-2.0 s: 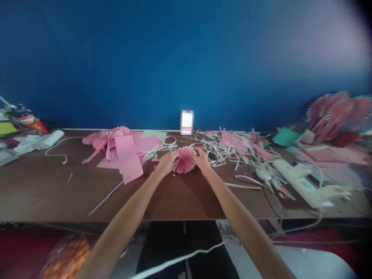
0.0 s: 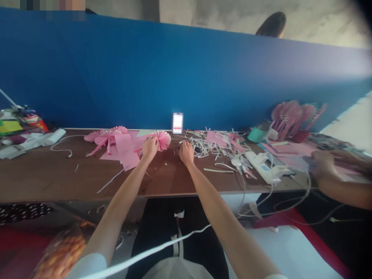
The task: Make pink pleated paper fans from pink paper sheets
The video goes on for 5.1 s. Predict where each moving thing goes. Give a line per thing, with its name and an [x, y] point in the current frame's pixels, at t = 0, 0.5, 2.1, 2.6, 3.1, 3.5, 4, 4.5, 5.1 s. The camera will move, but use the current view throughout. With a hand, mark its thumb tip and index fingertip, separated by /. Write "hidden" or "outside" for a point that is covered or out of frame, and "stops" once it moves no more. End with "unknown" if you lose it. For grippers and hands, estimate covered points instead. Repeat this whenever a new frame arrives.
pink pleated paper fan: [161, 140] hidden [147, 134] stops
large pink paper sheet: [137, 143] [137, 143] [137, 143] [137, 143] [137, 141] [137, 138] [140, 132] [171, 148] [173, 151]

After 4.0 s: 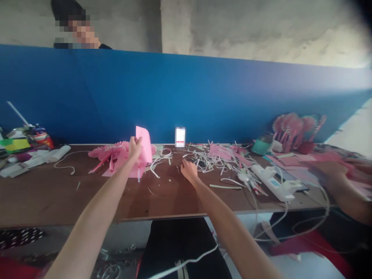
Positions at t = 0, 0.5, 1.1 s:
large pink paper sheet: [143, 147] [174, 163] [176, 165]
left hand: [141, 137]/[139, 140] [165, 152]/[166, 153] [168, 161]/[168, 159]
right hand: [184, 165]/[183, 164] [189, 155]/[182, 158] [187, 160]/[187, 164]

